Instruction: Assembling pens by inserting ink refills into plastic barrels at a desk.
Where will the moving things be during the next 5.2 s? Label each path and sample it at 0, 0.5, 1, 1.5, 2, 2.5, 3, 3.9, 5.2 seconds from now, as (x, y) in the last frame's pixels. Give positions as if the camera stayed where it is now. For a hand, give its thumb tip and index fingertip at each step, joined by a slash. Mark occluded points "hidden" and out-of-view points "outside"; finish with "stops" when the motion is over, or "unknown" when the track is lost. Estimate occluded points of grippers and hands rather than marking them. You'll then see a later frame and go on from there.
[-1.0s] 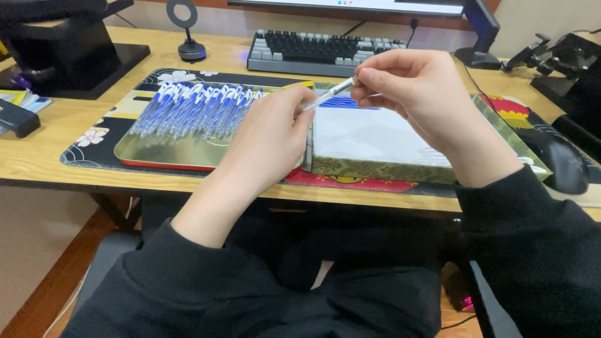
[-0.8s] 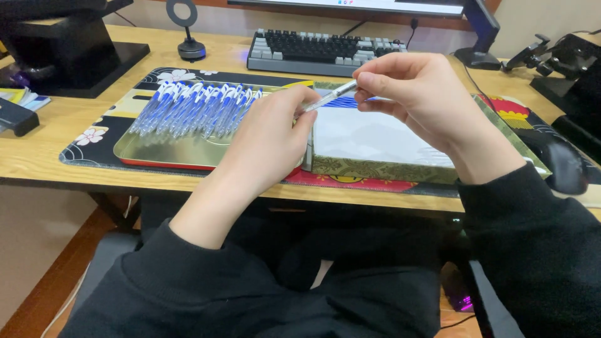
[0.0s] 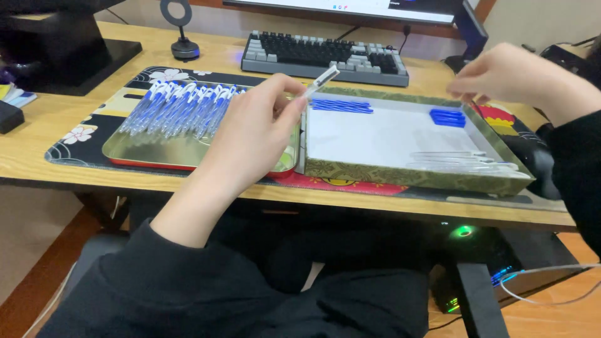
clear pen barrel with white clip: (312, 88) (303, 92) (288, 96) (303, 99) (302, 93) (298, 98) (296, 102) (308, 99) (348, 92)
thin blue ink refill: hidden hidden (339, 117) (362, 45) (338, 63) hidden hidden hidden hidden
blue pen plunger: hidden hidden hidden hidden hidden (437, 113) (428, 117) (408, 126) (387, 67)
left hand: (306, 100)/(310, 102) (300, 103)/(296, 99) (284, 107)/(285, 97) (304, 107)/(319, 82) (311, 93)/(324, 78) (306, 98)/(317, 84) (306, 101)/(318, 89) (316, 100)/(327, 85) (364, 91)/(377, 77)
right hand: (444, 87)/(450, 95) (344, 114)/(352, 119) (342, 121)/(348, 119) (362, 42)/(366, 33) (346, 77)/(337, 72) (435, 118)/(434, 118) (434, 122)/(431, 123) (405, 113)/(401, 119) (408, 51)/(405, 45)

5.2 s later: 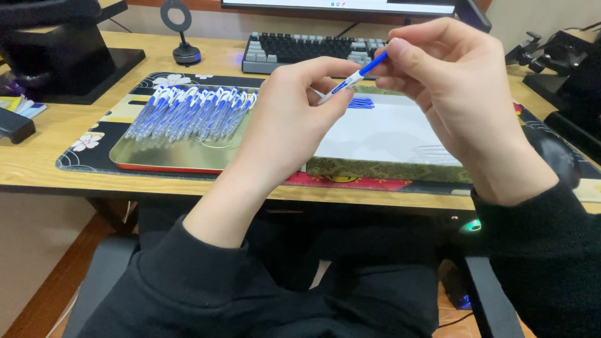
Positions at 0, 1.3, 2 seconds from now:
clear pen barrel with white clip: (336, 90) (339, 121) (235, 71)
blue pen plunger: (374, 63) (359, 113) (249, 62)
left hand: (351, 89)/(365, 74) (340, 125)/(347, 113) (245, 71)/(241, 73)
right hand: (394, 47)/(391, 41) (388, 122)/(369, 107) (417, 120)/(397, 100)

